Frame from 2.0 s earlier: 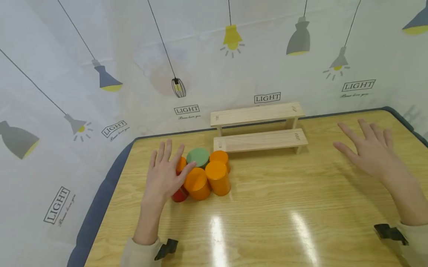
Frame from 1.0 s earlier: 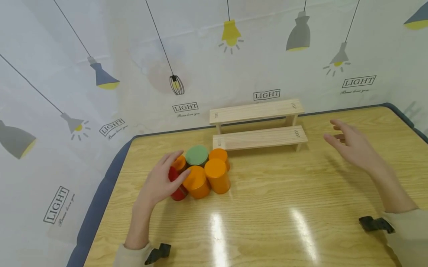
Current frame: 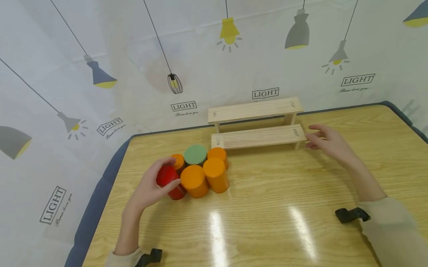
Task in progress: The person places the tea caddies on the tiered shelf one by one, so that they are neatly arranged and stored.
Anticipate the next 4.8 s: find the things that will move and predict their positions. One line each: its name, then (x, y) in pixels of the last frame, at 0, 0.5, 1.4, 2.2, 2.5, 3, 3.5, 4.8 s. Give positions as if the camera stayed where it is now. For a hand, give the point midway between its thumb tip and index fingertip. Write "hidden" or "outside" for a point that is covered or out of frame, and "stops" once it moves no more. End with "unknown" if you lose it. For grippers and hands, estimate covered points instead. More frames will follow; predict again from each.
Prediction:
red tea caddy: (171, 182) (170, 182) (168, 183) (161, 172) (159, 166) (161, 153) (172, 141) (205, 131)
left hand: (180, 169) (176, 172) (172, 173) (164, 162) (161, 157) (161, 144) (173, 131) (208, 121)

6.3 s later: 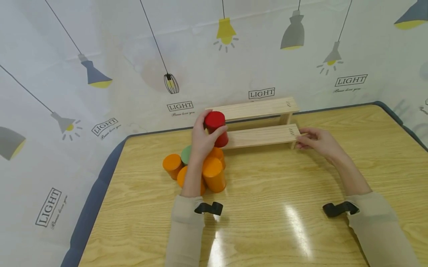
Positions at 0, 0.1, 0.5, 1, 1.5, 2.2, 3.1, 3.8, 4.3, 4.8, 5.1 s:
wide orange tea caddy: (183, 178) (183, 178) (183, 178) (183, 178) (183, 178) (183, 178) (183, 178) (183, 178) (183, 178) (193, 186) (193, 187)
left hand: (219, 119) (219, 118) (220, 117) (218, 116) (209, 120) (200, 134) (197, 155) (197, 168) (197, 177) (196, 181) (196, 181)

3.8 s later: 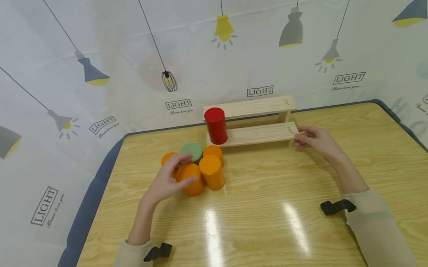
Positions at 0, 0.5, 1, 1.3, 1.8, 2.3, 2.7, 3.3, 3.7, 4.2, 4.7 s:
wide orange tea caddy: (191, 179) (191, 179) (191, 183) (191, 184) (188, 182) (178, 166) (176, 159) (197, 151) (219, 145) (231, 138) (238, 137)
left hand: (195, 167) (196, 176) (195, 179) (194, 179) (190, 175) (178, 161) (176, 154) (197, 144) (218, 138) (231, 133) (238, 132)

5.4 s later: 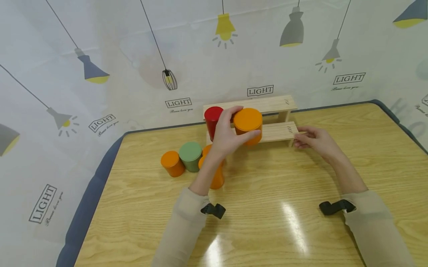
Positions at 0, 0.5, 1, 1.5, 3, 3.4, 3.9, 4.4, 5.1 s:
left hand: (249, 120) (255, 114) (255, 119) (254, 122) (253, 119) (254, 115) (258, 113) (256, 122) (238, 137)

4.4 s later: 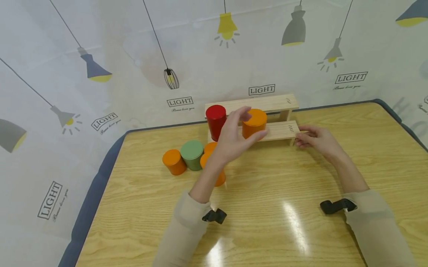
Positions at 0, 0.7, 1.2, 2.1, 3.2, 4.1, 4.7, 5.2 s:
tall orange tea caddy: (219, 177) (219, 177) (219, 177) (219, 177) (214, 167) (228, 161) (246, 154) (263, 150)
left hand: (257, 121) (239, 136) (225, 144) (217, 157) (217, 160) (230, 153) (248, 147) (263, 143)

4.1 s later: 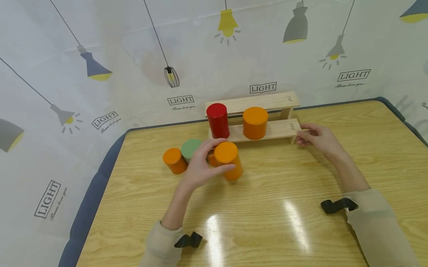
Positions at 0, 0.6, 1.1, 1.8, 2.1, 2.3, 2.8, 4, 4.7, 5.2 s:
tall orange tea caddy: (229, 160) (247, 153) (264, 149) (278, 133) (282, 125) (283, 121) (285, 113) (286, 113) stops
left hand: (230, 152) (249, 146) (264, 142) (278, 126) (282, 117) (283, 112) (284, 104) (287, 105) (288, 104) (287, 101)

